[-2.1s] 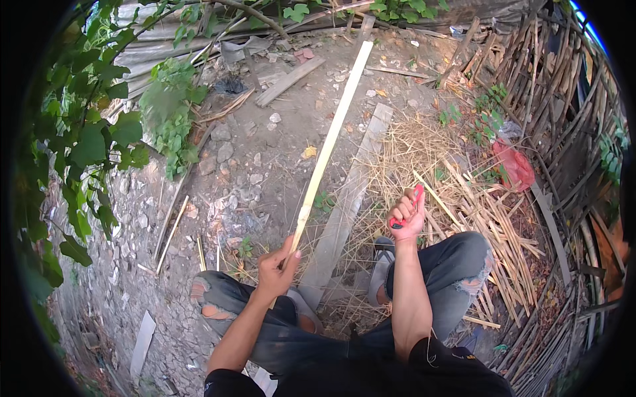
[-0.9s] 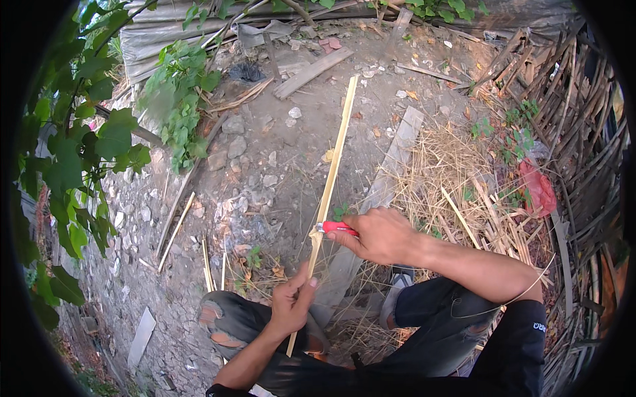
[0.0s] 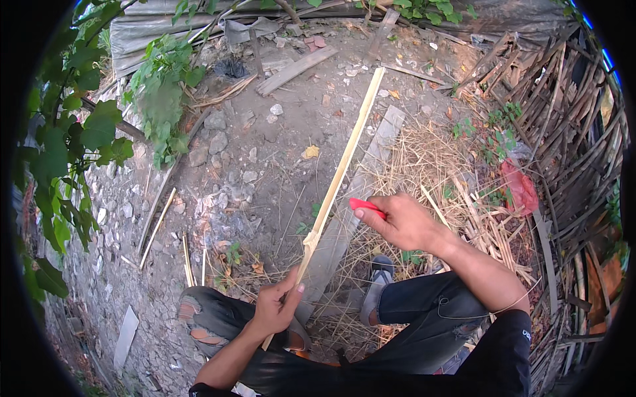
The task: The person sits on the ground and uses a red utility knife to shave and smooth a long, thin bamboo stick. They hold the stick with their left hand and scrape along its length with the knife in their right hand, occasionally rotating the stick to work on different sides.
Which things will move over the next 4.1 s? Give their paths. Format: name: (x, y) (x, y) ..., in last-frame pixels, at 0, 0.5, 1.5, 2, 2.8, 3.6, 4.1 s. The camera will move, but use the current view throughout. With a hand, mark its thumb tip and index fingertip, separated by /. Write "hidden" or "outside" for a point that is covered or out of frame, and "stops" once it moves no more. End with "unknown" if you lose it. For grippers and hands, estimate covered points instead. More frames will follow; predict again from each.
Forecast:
long thin bamboo stick: (325, 209) (320, 222) (346, 219) (328, 200) (351, 210) (334, 202) (323, 226)
red utility knife: (368, 207) (351, 203) (432, 143) (339, 229) (483, 136) (343, 241) (361, 189)
left hand: (301, 289)/(299, 265) (298, 289)/(296, 266) (302, 299)/(302, 277) (301, 283)/(296, 261) (300, 298)/(299, 278) (304, 288)/(301, 264) (303, 287)/(301, 266)
right hand: (359, 213)/(372, 216) (344, 208)/(363, 210) (427, 145)/(432, 165) (335, 239)/(353, 230) (483, 133)/(477, 161) (336, 251)/(356, 246) (350, 192)/(374, 198)

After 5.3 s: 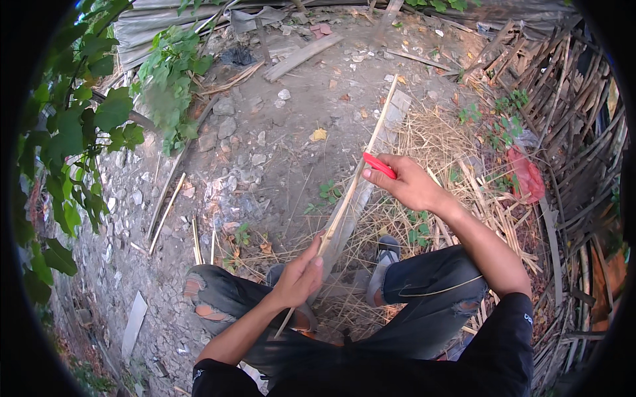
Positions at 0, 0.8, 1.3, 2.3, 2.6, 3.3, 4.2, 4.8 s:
long thin bamboo stick: (345, 205) (316, 205) (355, 233) (340, 217) (330, 209) (315, 206) (357, 229) (287, 224)
red utility knife: (380, 166) (331, 210) (472, 126) (394, 126) (417, 131) (332, 216) (467, 121) (396, 188)
left hand: (318, 260)/(320, 232) (308, 247)/(304, 217) (315, 287)/(324, 256) (310, 278)/(312, 247) (310, 265)/(312, 236) (306, 252)/(298, 220) (310, 280)/(323, 253) (274, 243)/(293, 226)
right hand: (365, 172)/(377, 179) (326, 217)/(349, 215) (468, 121)/(467, 148) (384, 124)/(398, 150) (413, 134)/(424, 157) (327, 226)/(347, 225) (466, 117)/(460, 146) (390, 187)/(413, 201)

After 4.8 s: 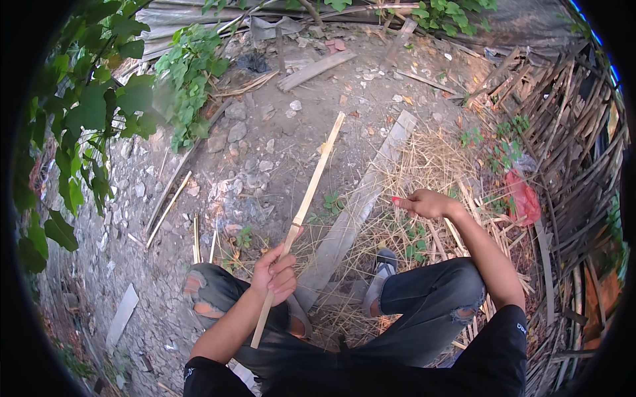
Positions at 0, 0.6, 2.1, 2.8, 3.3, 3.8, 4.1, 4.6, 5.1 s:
long thin bamboo stick: (295, 228) (325, 221) (342, 214) (364, 218) (342, 200) (332, 209) (370, 224) (348, 212) (335, 220)
red utility knife: (399, 202) (352, 221) (376, 202) (459, 117) (412, 162) (377, 170) (480, 127) (435, 148) (363, 206)
left hand: (282, 245)/(300, 230) (302, 256)/(316, 237) (312, 272)/(311, 241) (319, 282)/(323, 251) (309, 270)/(310, 242) (310, 269)/(309, 238) (317, 288)/(324, 261) (311, 275)/(314, 243) (306, 266)/(312, 241)
right hand: (394, 201)/(414, 215) (344, 227)/(365, 230) (370, 206)/(389, 213) (456, 117)/(456, 144) (402, 165)/(409, 174) (375, 170)/(389, 176) (474, 121)/(469, 148) (428, 150)/(436, 172) (358, 211)/(376, 216)

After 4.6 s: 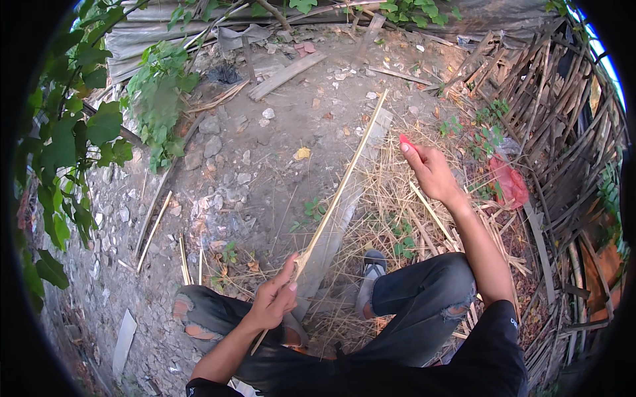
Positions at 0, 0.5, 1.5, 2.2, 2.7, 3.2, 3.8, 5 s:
long thin bamboo stick: (324, 221) (312, 231) (327, 225) (322, 224) (310, 223) (308, 227) (317, 221) (311, 216)
red utility knife: (407, 145) (337, 213) (377, 184) (365, 170) (360, 203) (340, 189) (361, 200) (377, 171)
left hand: (294, 288)/(293, 257) (287, 280)/(292, 254) (285, 284)/(301, 261) (291, 287)/(297, 259) (290, 276)/(292, 248) (294, 275)/(295, 246) (291, 280)/(296, 250) (298, 287)/(287, 255)
right hand: (399, 148)/(412, 169) (332, 221)/(353, 222) (369, 187)/(383, 198) (359, 174)/(378, 194) (352, 211)/(365, 210) (335, 185)/(353, 200) (353, 208)/(367, 210) (366, 178)/(377, 186)

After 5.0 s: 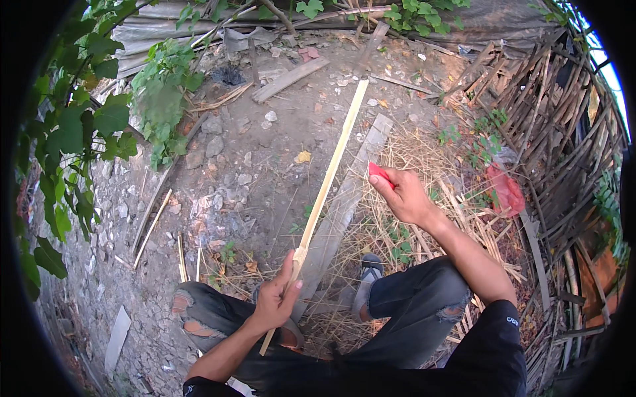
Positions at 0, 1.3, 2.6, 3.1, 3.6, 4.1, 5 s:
long thin bamboo stick: (314, 216) (304, 212) (296, 214) (299, 219) (299, 225) (301, 225) (325, 224)
red utility knife: (381, 175) (410, 155) (347, 219) (323, 246) (344, 211) (346, 208) (356, 177)
left hand: (298, 285)/(289, 253) (292, 279)/(294, 259) (308, 263)/(311, 255) (312, 265)/(314, 267) (288, 259)/(309, 254) (283, 258)/(311, 258) (300, 269)/(322, 264)
right hand: (370, 180)/(380, 189) (401, 158)/(407, 172) (348, 229)/(357, 218) (330, 251)/(335, 236) (344, 221)/(355, 213) (342, 219)/(354, 211) (356, 176)/(366, 202)

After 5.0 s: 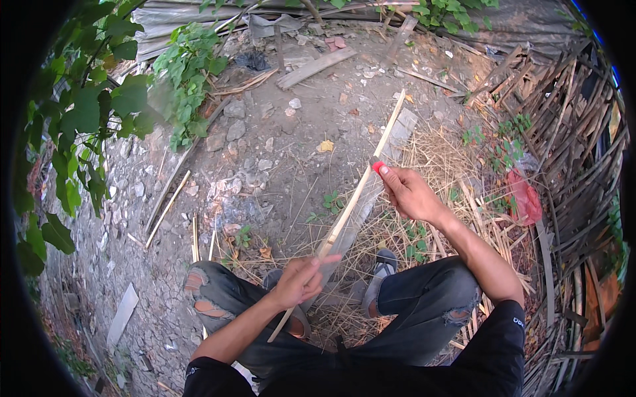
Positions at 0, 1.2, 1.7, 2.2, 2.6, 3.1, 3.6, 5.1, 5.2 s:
long thin bamboo stick: (345, 215) (326, 202) (327, 203) (331, 210) (322, 219) stops
red utility knife: (381, 170) (350, 207) (359, 200) (343, 227) (339, 220) (342, 212) (424, 144) (337, 231) (335, 229)
left hand: (316, 259)/(338, 256) (303, 246)/(326, 246) (316, 252)/(324, 245) (320, 253)/(325, 233) (318, 251)/(323, 234) (318, 253)/(324, 235) (306, 267)/(315, 249) stops
right hand: (381, 170)/(388, 196) (351, 207)/(363, 224) (354, 207)/(365, 207) (338, 234)/(356, 236) (336, 227)/(353, 224) (346, 209)/(364, 205) (419, 147)/(430, 165) (331, 234)/(352, 240) (329, 231)/(351, 237)

